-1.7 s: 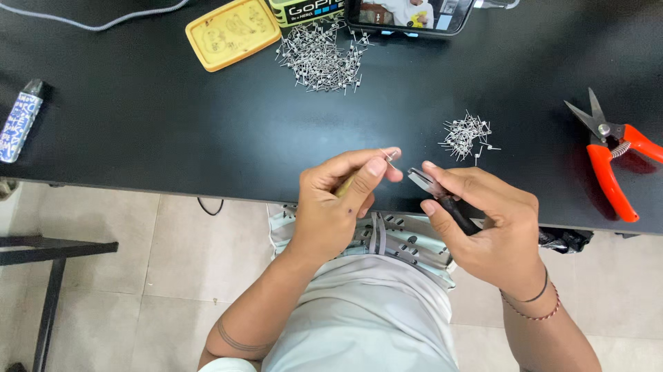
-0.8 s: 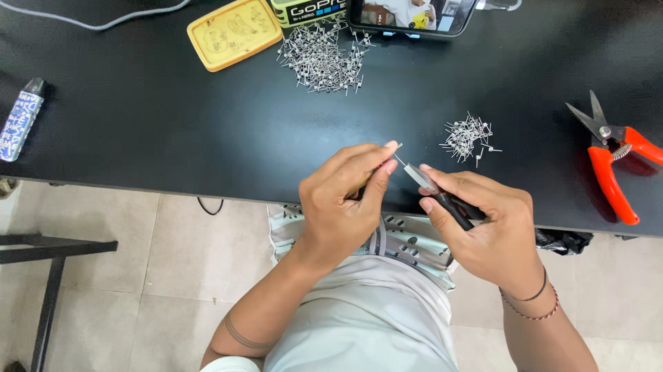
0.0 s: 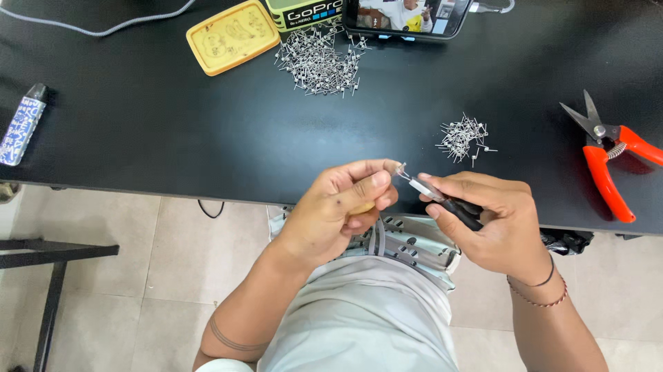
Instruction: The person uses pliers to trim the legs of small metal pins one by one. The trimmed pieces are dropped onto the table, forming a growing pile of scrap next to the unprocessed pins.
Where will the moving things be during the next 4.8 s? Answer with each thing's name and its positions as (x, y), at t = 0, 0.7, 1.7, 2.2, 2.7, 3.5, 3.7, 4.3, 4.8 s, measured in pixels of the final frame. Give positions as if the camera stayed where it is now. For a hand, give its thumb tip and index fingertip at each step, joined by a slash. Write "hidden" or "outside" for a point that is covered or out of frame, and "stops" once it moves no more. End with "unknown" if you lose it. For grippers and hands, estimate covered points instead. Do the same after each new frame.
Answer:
black-handled pliers: (445, 202) (449, 202) (451, 204) (477, 225) (462, 217) (466, 214) (459, 215) (471, 298) (482, 263)
wooden-handled awl: (367, 202) (370, 190) (372, 191) (367, 199) (369, 201) (370, 200) (369, 203) (364, 281) (345, 234)
small metal pin: (402, 172) (407, 171) (411, 174) (405, 187) (410, 189) (410, 185) (407, 189) (389, 304) hidden
left hand: (384, 178)/(402, 174) (404, 188)/(400, 161) (401, 178)/(408, 171) (394, 197)/(401, 180) (402, 198)/(402, 188) (400, 191)/(412, 181) (400, 190)/(391, 204) (391, 297)/(398, 282) (374, 206)/(338, 238)
right hand: (428, 206)/(424, 178) (432, 206)/(425, 180) (434, 206)/(428, 181) (449, 217)/(453, 188) (436, 216)/(435, 188) (442, 209)/(444, 185) (437, 215)/(439, 188) (448, 298)/(451, 271) (459, 247)/(464, 228)

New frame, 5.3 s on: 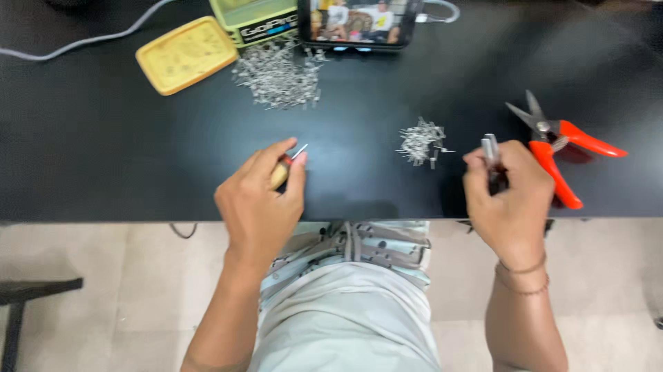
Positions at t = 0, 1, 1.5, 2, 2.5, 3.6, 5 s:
black-handled pliers: (495, 170) (461, 200) (415, 207) (402, 211) (399, 208) (393, 202) (403, 207)
wooden-handled awl: (283, 169) (355, 220) (319, 204) (320, 206) (323, 202) (318, 195) (333, 217)
small metal pin: hidden (404, 197) (358, 182) (361, 183) (359, 179) (352, 167) (362, 182)
left hand: (296, 154)/(294, 142) (392, 219)/(394, 196) (349, 188)/(350, 184) (349, 190)/(354, 185) (349, 182)/(345, 192) (340, 176)/(342, 158) (345, 195)/(359, 182)
right hand: (482, 160)/(472, 165) (403, 206)/(418, 199) (402, 214)/(393, 184) (380, 212)/(381, 179) (381, 213)/(378, 178) (377, 206)/(374, 174) (385, 208)/(379, 183)

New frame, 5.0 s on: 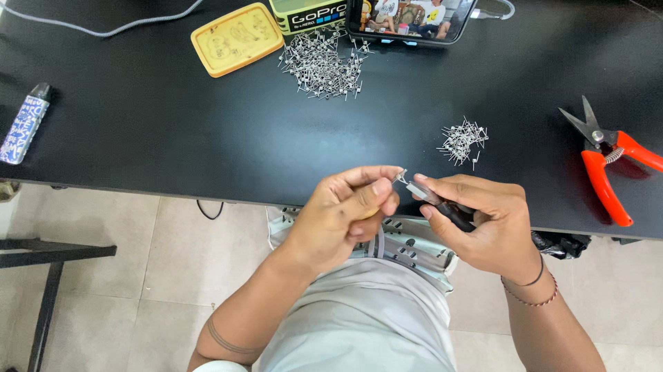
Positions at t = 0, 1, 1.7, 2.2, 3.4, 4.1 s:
black-handled pliers: (443, 206) (447, 205) (458, 212) (534, 180) (551, 181) (551, 181)
wooden-handled awl: (370, 209) (371, 195) (374, 193) (364, 194) (404, 187) hidden
orange-handled snips: (607, 152) (607, 152) (607, 152) (607, 152) (522, 217) (462, 207)
small metal pin: (402, 177) (408, 176) (413, 177) (405, 178) (437, 148) (446, 149)
left hand: (385, 188)/(399, 177) (404, 191)/(402, 172) (403, 179)/(407, 176) (396, 186)/(398, 182) (433, 161)/(429, 152) (438, 161)/(439, 153)
right hand: (422, 205)/(419, 180) (427, 205)/(425, 180) (436, 215)/(433, 183) (528, 180)/(535, 161) (518, 240)/(461, 197) (450, 220)/(419, 205)

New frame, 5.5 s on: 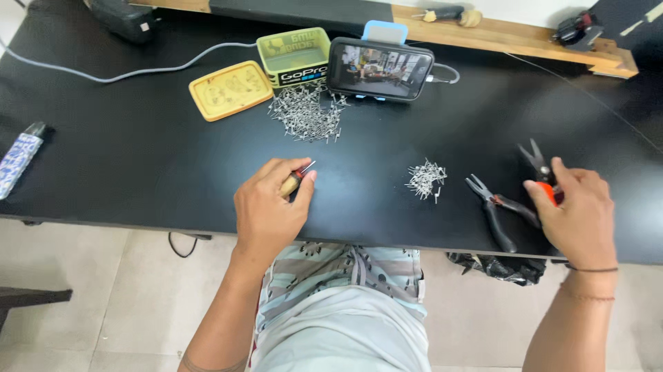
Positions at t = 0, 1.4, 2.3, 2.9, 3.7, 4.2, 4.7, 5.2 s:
black-handled pliers: (498, 210) (485, 228) (426, 225) (423, 227) (421, 225) stops
wooden-handled awl: (293, 181) (379, 238) (342, 213) (347, 215) (340, 208) (347, 211) (347, 211) (351, 202)
small metal pin: hidden (435, 218) (377, 193) (385, 198) (373, 187) stops
left hand: (310, 173)/(310, 164) (408, 236)/(419, 217) (367, 198)/(371, 196) (375, 200)/(386, 209) (364, 192)/(376, 181) (376, 205)/(378, 188) (377, 201)/(379, 185) (368, 190)/(366, 177)
right hand: (532, 187)/(555, 160) (435, 220)/(444, 221) (414, 227)/(403, 196) (401, 226)/(401, 198) (401, 223)/(402, 195) (396, 221)/(398, 194) (397, 221)/(399, 194) (398, 227)/(396, 200)

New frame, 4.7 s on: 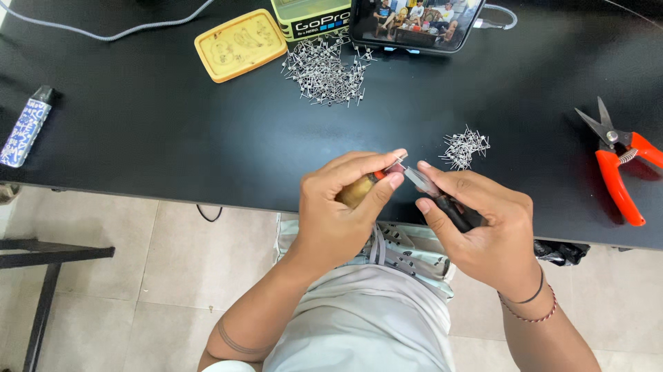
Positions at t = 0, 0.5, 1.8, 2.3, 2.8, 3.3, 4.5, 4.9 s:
black-handled pliers: (443, 200) (445, 202) (451, 205) (450, 204) (452, 208) (453, 208) (538, 173) (503, 203)
wooden-handled awl: (362, 187) (366, 176) (372, 190) (368, 189) (373, 210) (371, 193) (381, 201) (396, 211)
small metal pin: (400, 162) (398, 159) (408, 169) (407, 170) (407, 177) (412, 174) hidden hidden
small metal pin: hidden hidden hidden hidden hidden hidden (482, 170) (444, 191)
left hand: (397, 176)/(401, 157) (387, 162)/(385, 148) (405, 185)/(397, 158) (404, 185)/(400, 163) (390, 184)/(408, 179) (402, 178)/(407, 173) (410, 191)/(425, 167) (433, 210)/(438, 181)
right hand: (421, 200)/(424, 168) (421, 206)/(421, 174) (427, 204)/(422, 178) (427, 205)/(422, 178) (426, 207)/(424, 181) (431, 211)/(427, 182) (495, 158)/(488, 171) (446, 196)/(456, 193)

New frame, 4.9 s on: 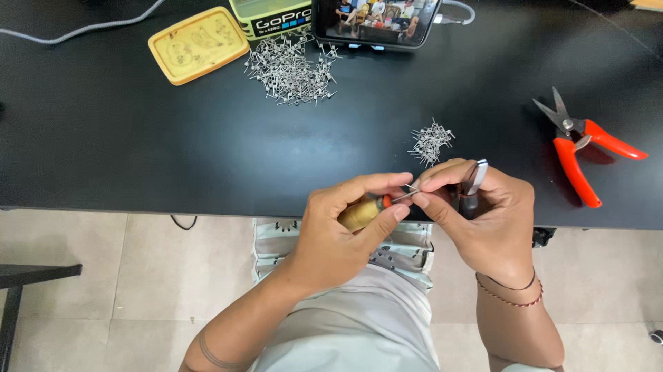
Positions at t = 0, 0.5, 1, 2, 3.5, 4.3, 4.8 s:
black-handled pliers: (470, 196) (425, 201) (419, 205) stops
wooden-handled awl: (368, 211) (331, 197) (333, 199) (329, 188) (331, 195) (344, 197) (345, 202)
small metal pin: (413, 188) (373, 172) (377, 175) (364, 161) (372, 174) (377, 172) (379, 176)
left hand: (403, 208)/(407, 178) (362, 176)/(368, 172) (365, 178)/(377, 173) (360, 176)/(368, 159) (362, 184)/(368, 171) (367, 179)/(371, 169) (372, 183)/(372, 173)
right hand: (416, 192)/(426, 189) (414, 208)/(408, 176) (400, 205)/(398, 174) (396, 201)/(396, 172) (398, 205)/(394, 181) stops

